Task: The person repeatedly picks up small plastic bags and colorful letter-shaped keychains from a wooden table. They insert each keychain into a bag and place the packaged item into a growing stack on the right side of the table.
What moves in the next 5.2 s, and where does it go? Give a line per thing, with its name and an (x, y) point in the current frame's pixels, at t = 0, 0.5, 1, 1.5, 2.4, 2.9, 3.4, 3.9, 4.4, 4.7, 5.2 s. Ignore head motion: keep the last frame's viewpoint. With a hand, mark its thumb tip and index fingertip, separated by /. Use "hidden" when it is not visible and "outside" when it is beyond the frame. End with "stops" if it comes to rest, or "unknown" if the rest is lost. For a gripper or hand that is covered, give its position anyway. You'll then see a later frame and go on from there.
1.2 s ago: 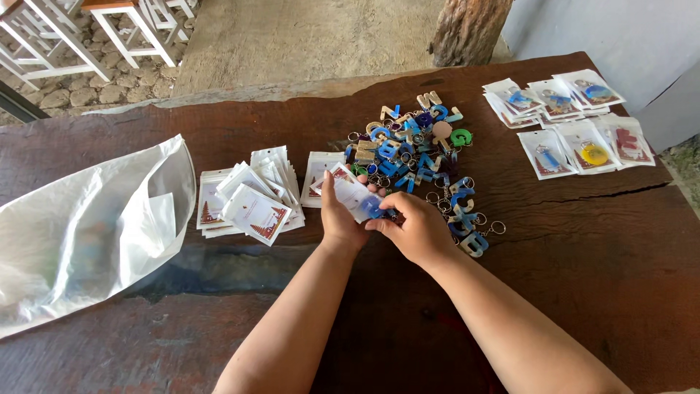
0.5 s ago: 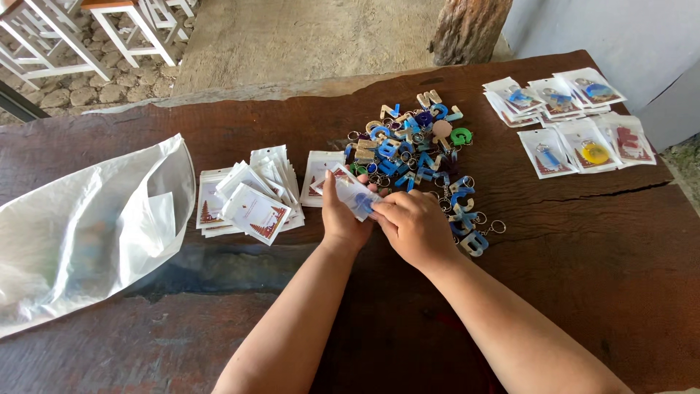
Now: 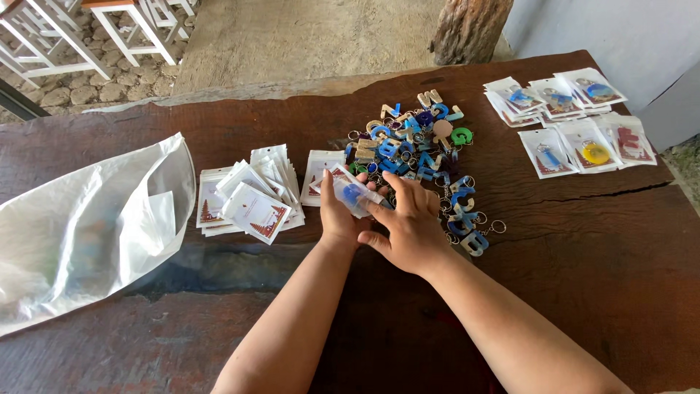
small white printed plastic pouch: (351, 192) (363, 191) (345, 188) (355, 191) (353, 191) (357, 193) (353, 190) (361, 189) (360, 187) (357, 184) (381, 173)
blue letter keychain: (352, 193) (359, 192) (345, 186) (352, 188) (350, 190) (355, 192) (347, 186) (350, 181) (347, 178) (344, 177) (371, 174)
left hand: (326, 173)/(350, 164) (353, 176)/(372, 168) (341, 175)/(353, 164) (337, 173)/(373, 172) (325, 173)/(364, 175) (331, 172)/(370, 176) (324, 173)/(369, 174) (357, 176)/(386, 176) (360, 179)/(376, 165) (360, 174)/(366, 170) (344, 168)/(369, 171)
right hand: (359, 235)/(361, 199) (355, 248)/(359, 198) (374, 222)/(375, 200) (366, 225)/(377, 213) (379, 210)/(374, 204) (385, 203)/(384, 208) (359, 233)/(367, 197) (358, 242)/(369, 195) (361, 229)/(371, 190) (377, 205)/(398, 202) (407, 185)/(408, 189)

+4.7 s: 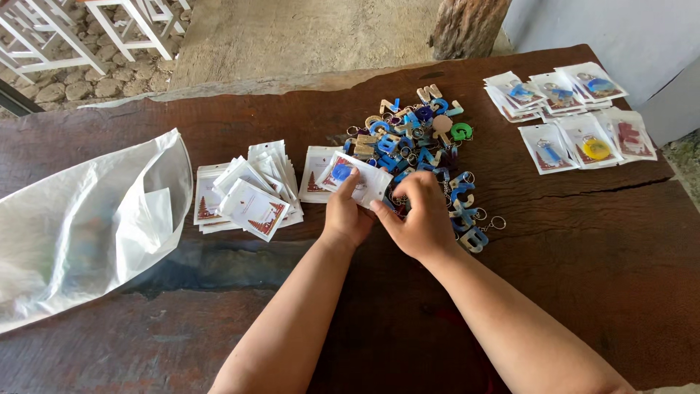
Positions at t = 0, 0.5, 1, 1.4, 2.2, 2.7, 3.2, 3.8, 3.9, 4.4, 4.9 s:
small white printed plastic pouch: (355, 181) (380, 169) (388, 197) (391, 202) (388, 203) (392, 200) (393, 202) (392, 201) (392, 203) (395, 203) (400, 195)
blue letter keychain: (342, 173) (370, 170) (385, 208) (391, 212) (387, 214) (391, 210) (393, 211) (391, 211) (392, 212) (395, 211) (399, 205)
left hand: (358, 170)/(364, 166) (343, 165)/(367, 167) (393, 183)/(390, 184) (391, 183)/(388, 186) (385, 183)/(384, 187) (388, 179)/(386, 187) (389, 182)/(382, 192) (386, 179)/(381, 190) (391, 176)/(388, 185) (391, 177)/(388, 190) (395, 188)/(391, 193)
right hand: (376, 201)/(397, 199) (406, 181)/(408, 185) (405, 179)/(408, 174) (402, 178)/(401, 188) (389, 180)/(391, 190) (392, 179)/(395, 193) (392, 175)/(397, 190) (399, 175)/(405, 196) (401, 176)/(404, 196) (398, 180)/(398, 192) (404, 175)/(406, 180)

